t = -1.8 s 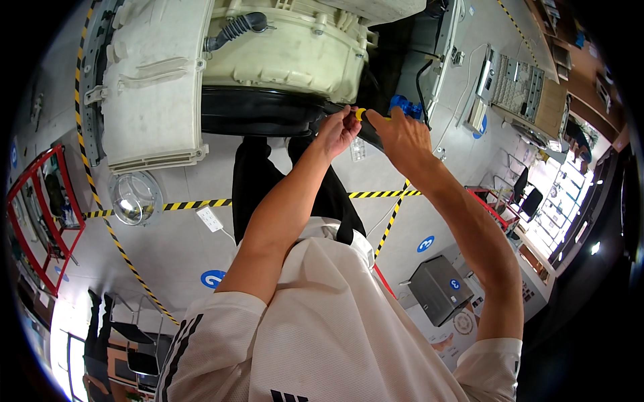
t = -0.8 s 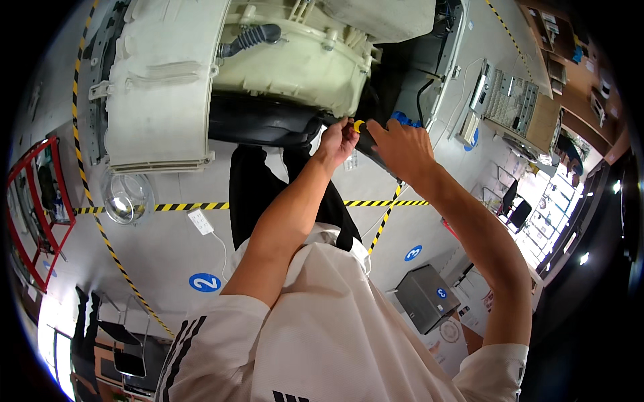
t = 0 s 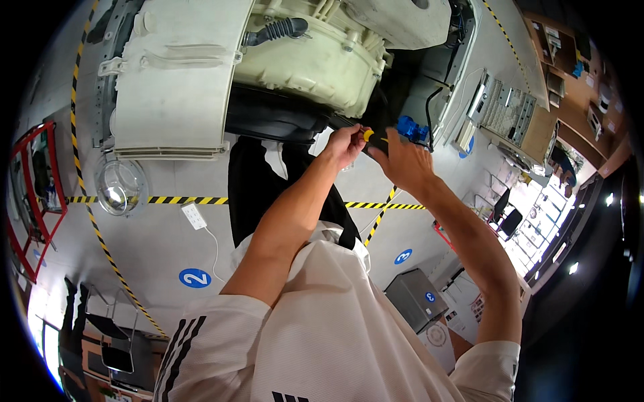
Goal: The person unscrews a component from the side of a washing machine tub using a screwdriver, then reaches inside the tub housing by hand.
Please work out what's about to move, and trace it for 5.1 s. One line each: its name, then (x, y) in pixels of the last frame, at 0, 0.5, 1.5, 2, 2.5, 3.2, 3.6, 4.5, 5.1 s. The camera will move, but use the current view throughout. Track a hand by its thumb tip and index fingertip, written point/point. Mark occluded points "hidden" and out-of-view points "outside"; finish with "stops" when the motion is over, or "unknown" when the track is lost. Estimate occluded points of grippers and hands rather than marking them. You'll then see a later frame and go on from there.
right hand: (379, 152)/(392, 142) (382, 140)/(392, 129) (372, 153)/(387, 140) (375, 148)/(387, 132) (375, 147)/(384, 130) (375, 131)/(393, 135) (380, 129)/(390, 128) (385, 153)/(386, 140) (386, 145)/(382, 129)

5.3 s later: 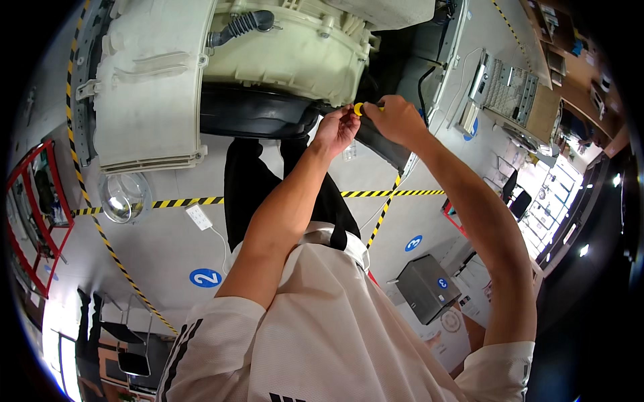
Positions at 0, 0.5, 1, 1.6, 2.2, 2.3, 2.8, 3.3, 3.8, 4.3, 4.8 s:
yellow and black screwdriver: (358, 109) (360, 108) (360, 116) (359, 115) (358, 117) (360, 121) (356, 116) (360, 118) stops
right hand: (370, 112)/(382, 110) (373, 123)/(383, 106) (377, 132)/(374, 113) (375, 134)/(373, 108) (373, 134)/(375, 114) (379, 139)/(370, 116) (363, 123)/(369, 117) (377, 131)/(372, 113) (375, 143)/(373, 111) (366, 126)/(379, 115) (372, 137)/(377, 117)

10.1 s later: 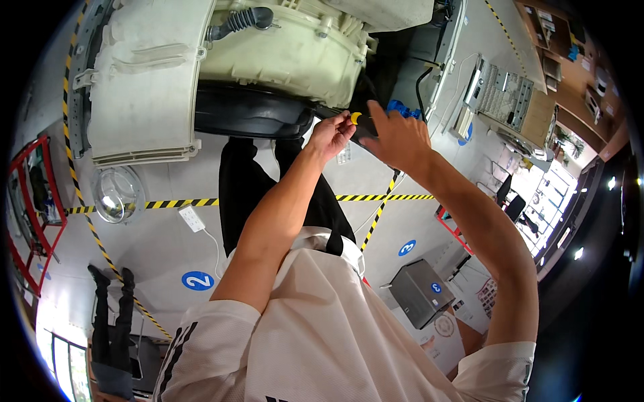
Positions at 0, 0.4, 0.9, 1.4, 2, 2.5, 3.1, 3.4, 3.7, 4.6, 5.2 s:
yellow and black screwdriver: (355, 118) (358, 110) (356, 110) (359, 117) (357, 112) (353, 113) (353, 114) (351, 115) (356, 121) (315, 233) (297, 269)
left hand: (343, 112)/(347, 114) (344, 107)/(346, 110) (343, 107)/(347, 108) (345, 109)/(348, 113) (344, 105)/(347, 110) (341, 108)/(344, 111) (340, 108)/(344, 111) (339, 109)/(343, 111) (343, 113)/(347, 117) (292, 130)/(300, 112) (279, 107)/(285, 83)
right hand: (370, 138)/(377, 112) (368, 111)/(375, 111) (389, 127)/(371, 111) (377, 132)/(380, 119) (389, 127)/(373, 111) (384, 132)/(373, 120) (382, 133)/(373, 122) (379, 133)/(370, 124) (382, 143)/(374, 127) (309, 253)/(314, 246) (290, 280)/(289, 277)

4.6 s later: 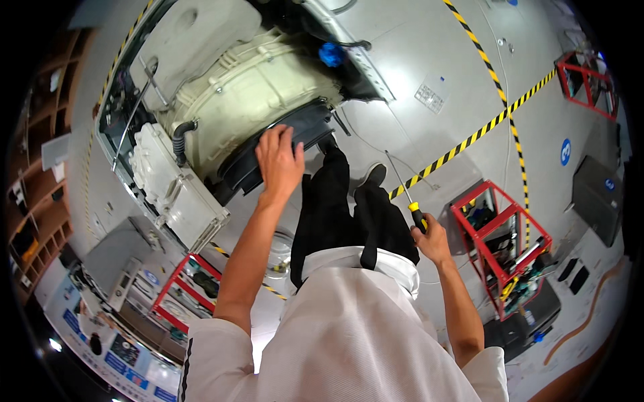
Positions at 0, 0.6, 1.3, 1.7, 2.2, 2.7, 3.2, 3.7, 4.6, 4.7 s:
yellow and black screwdriver: (413, 205) (440, 244) (432, 234) (422, 230) (415, 239) (414, 241) (412, 243) (406, 243) (404, 238) (406, 237)
left hand: (299, 145)/(290, 129) (282, 137)/(265, 122) (271, 132)/(261, 124) (272, 133)/(260, 125) (309, 104)/(313, 99) (306, 101)/(300, 100) (302, 98)/(296, 97) (302, 96)/(300, 95) stops
right hand: (414, 229)/(421, 218) (435, 259)/(435, 256) (427, 249)/(428, 246) (418, 244)/(418, 241) (410, 251)/(409, 249) unknown

